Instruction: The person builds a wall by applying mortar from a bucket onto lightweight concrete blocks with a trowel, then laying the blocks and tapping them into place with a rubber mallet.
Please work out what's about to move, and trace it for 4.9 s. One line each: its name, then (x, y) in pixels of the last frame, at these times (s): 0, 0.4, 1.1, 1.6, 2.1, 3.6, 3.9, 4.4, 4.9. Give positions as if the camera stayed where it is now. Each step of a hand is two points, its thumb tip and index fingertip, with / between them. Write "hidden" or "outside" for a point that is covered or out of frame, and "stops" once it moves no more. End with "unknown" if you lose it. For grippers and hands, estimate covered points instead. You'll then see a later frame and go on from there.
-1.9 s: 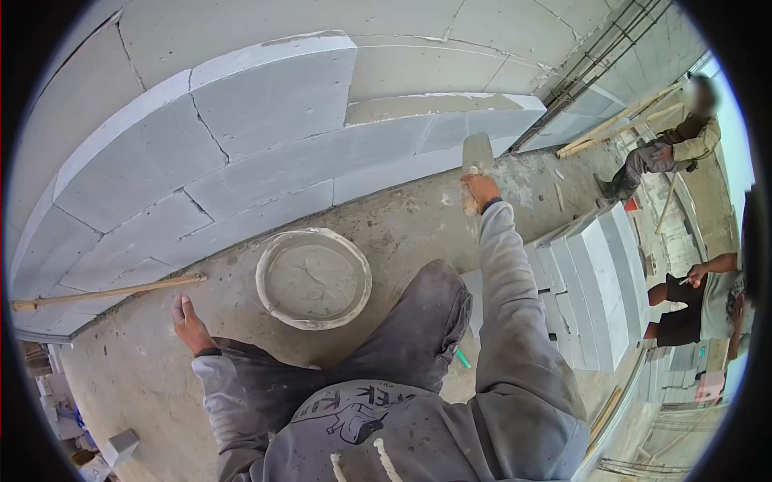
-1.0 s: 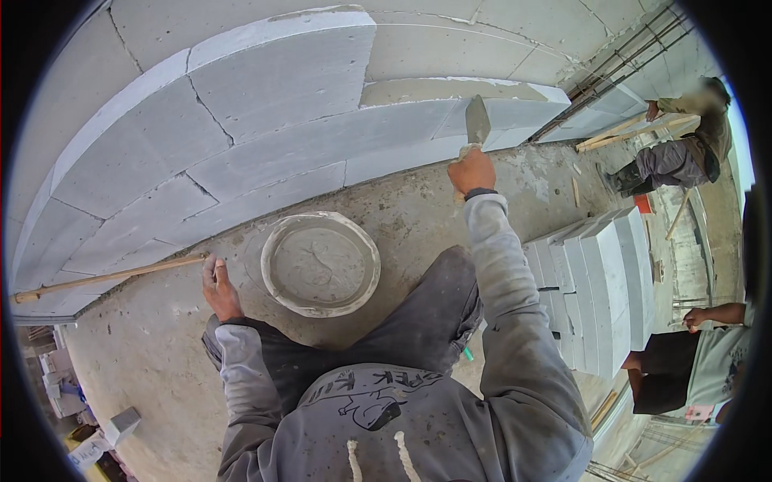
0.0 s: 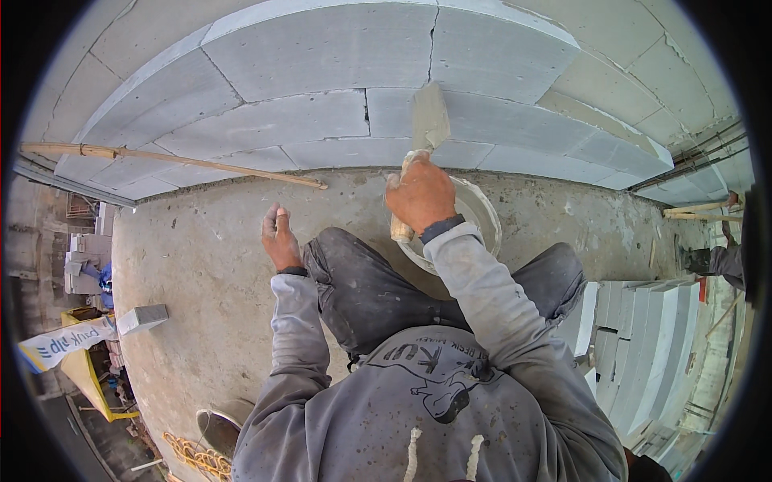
steel trowel with wooden handle: (422, 145) (417, 157) (475, 245) (478, 255) stops
full-size white lightweight concrete block: (660, 346) (660, 346) (660, 346) (660, 346) (660, 346) (659, 359) (662, 360) (689, 357) (678, 350)
left hand: (280, 211)/(276, 205) (273, 211)/(271, 207) (372, 181)/(394, 177) (607, 206)/(586, 166) (599, 214)/(578, 199) (652, 285)/(638, 268) (666, 294)/(660, 276) (674, 344)/(676, 334) (671, 296)/(661, 277)
right hand: (400, 182)/(420, 164) (432, 209)/(441, 182) (477, 272)/(478, 268) (614, 349)/(615, 345) outside (631, 428)/(618, 428) (619, 430)/(604, 441) (665, 379)/(669, 377) (656, 379)/(664, 367)

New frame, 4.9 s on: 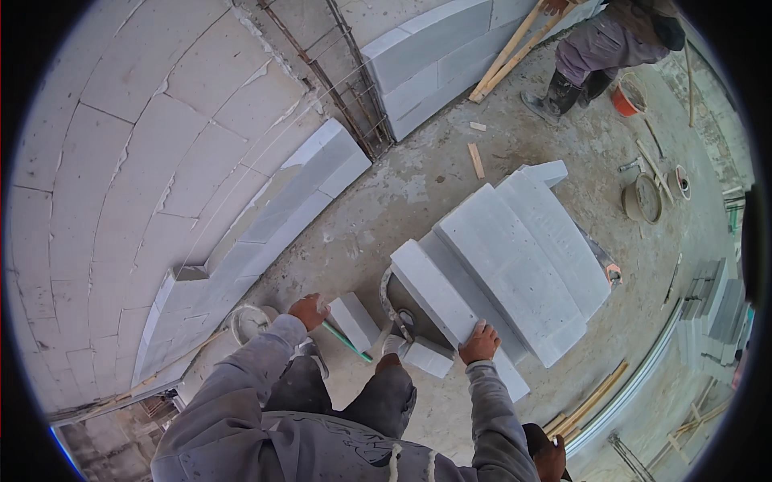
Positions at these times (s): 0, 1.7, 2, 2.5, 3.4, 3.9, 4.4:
full-size white lightweight concrete block: (456, 313) (164, 246) (171, 230) (189, 219) (213, 222) (223, 225) (224, 226)
left hand: (329, 310)/(320, 297) (174, 258)/(199, 253) (180, 232)/(206, 232) (200, 220)/(224, 252) (220, 241)/(247, 231) (239, 247)/(256, 230) (236, 243)/(255, 232)
right hand: (465, 344)/(486, 320) (152, 235)/(131, 217) (166, 207)/(145, 196) (196, 198)/(176, 180) (223, 209)/(204, 186) (229, 216)/(213, 191) (232, 216)/(214, 192)

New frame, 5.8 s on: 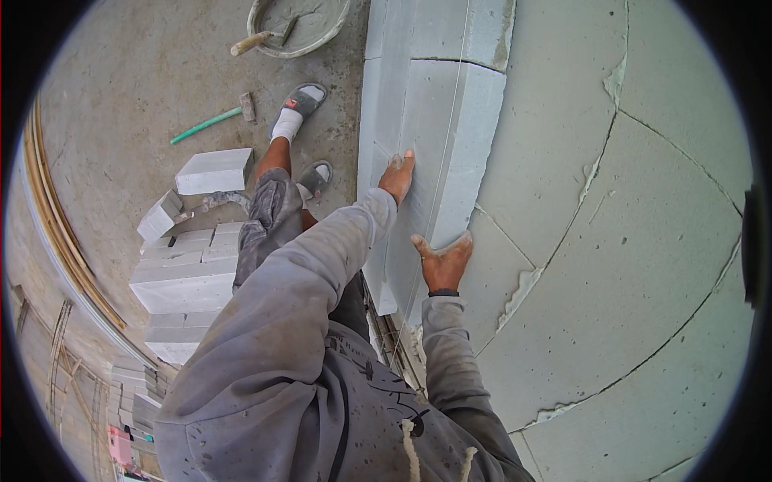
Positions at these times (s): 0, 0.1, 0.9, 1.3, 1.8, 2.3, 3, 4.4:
left hand: (409, 152)/(396, 156) (408, 151)/(395, 155) (403, 152)/(394, 156) (401, 150)/(393, 153) (393, 144)/(392, 154) (388, 140)/(387, 154) (396, 145)/(394, 157) (460, 72)/(432, 58)
right hand: (413, 240)/(468, 234) (413, 240)/(468, 235) (447, 226)/(463, 228) (444, 225)/(457, 224) (442, 221)/(460, 222) (438, 219)/(455, 220) (442, 222)/(458, 223) (439, 224)/(453, 226)

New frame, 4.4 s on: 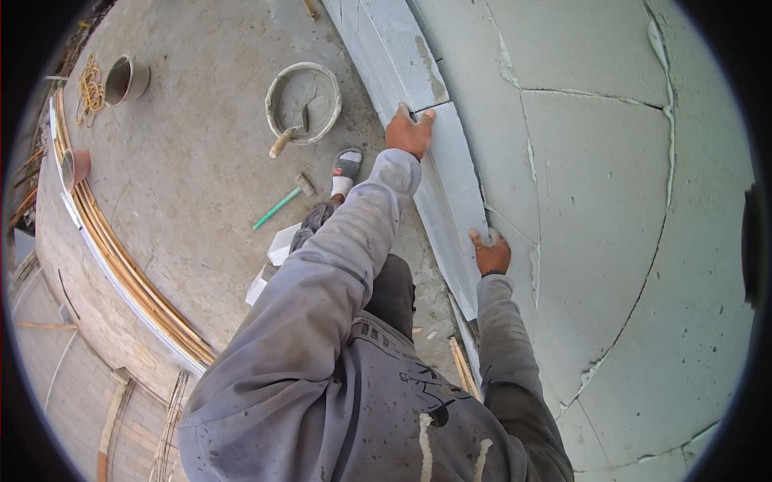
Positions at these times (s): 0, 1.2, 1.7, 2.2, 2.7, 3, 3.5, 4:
full-size white lightweight concrete block: (451, 199) (458, 210) (446, 213) (460, 256) (464, 225) stops
rubber mallet with green handle: (285, 201) (285, 201) (286, 196) (275, 202) (404, 317) (440, 337) (446, 332) (456, 324)
left hand: (427, 112)/(405, 109) (467, 195)/(480, 173) (465, 214)/(482, 188) (468, 220)/(481, 194) (459, 177)/(476, 157) stops
right hand: (470, 231)/(488, 228) (466, 243)/(480, 251) (289, 180)/(295, 187) (289, 195)/(289, 196) (413, 299)/(405, 298) (447, 319)/(443, 320) (451, 313)/(449, 313) (452, 305)/(448, 304)

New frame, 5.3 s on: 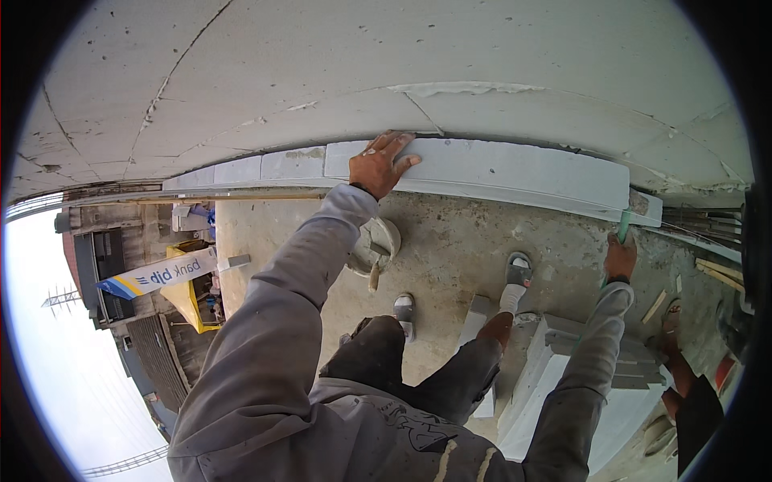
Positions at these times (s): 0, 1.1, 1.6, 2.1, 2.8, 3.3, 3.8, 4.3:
rubber mallet with green handle: (622, 234) (631, 258) (621, 241) (610, 317) (506, 195) (467, 187) (436, 180) (412, 181)
left hand: (416, 160)/(406, 137) (365, 160)/(333, 139) stops
right hand: (616, 234)/(620, 234) (629, 239)/(629, 244) (615, 236)/(623, 236) (614, 297)/(615, 302) (498, 189)/(510, 199) (457, 185)/(471, 192) (428, 176)/(444, 184) (410, 179)/(427, 186)

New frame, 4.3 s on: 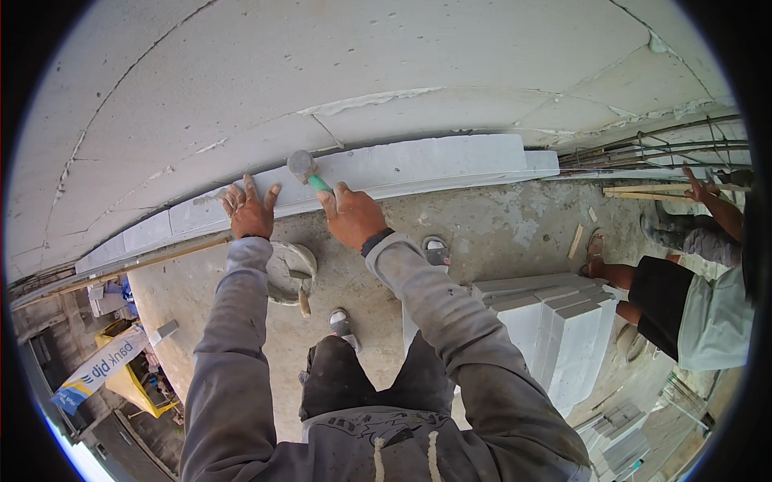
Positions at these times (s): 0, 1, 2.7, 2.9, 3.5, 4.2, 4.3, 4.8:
rubber mallet with green handle: (328, 195) (403, 185) (432, 183) (433, 187) (405, 174) (503, 364) (498, 389) (506, 386)
right hand: (326, 193)/(342, 196) (395, 180)/(402, 190) (425, 176)/(432, 187) (425, 183)/(433, 194) (405, 177)/(412, 185) (502, 363)/(495, 372) (497, 387)/(490, 399) (446, 424)/(453, 426)

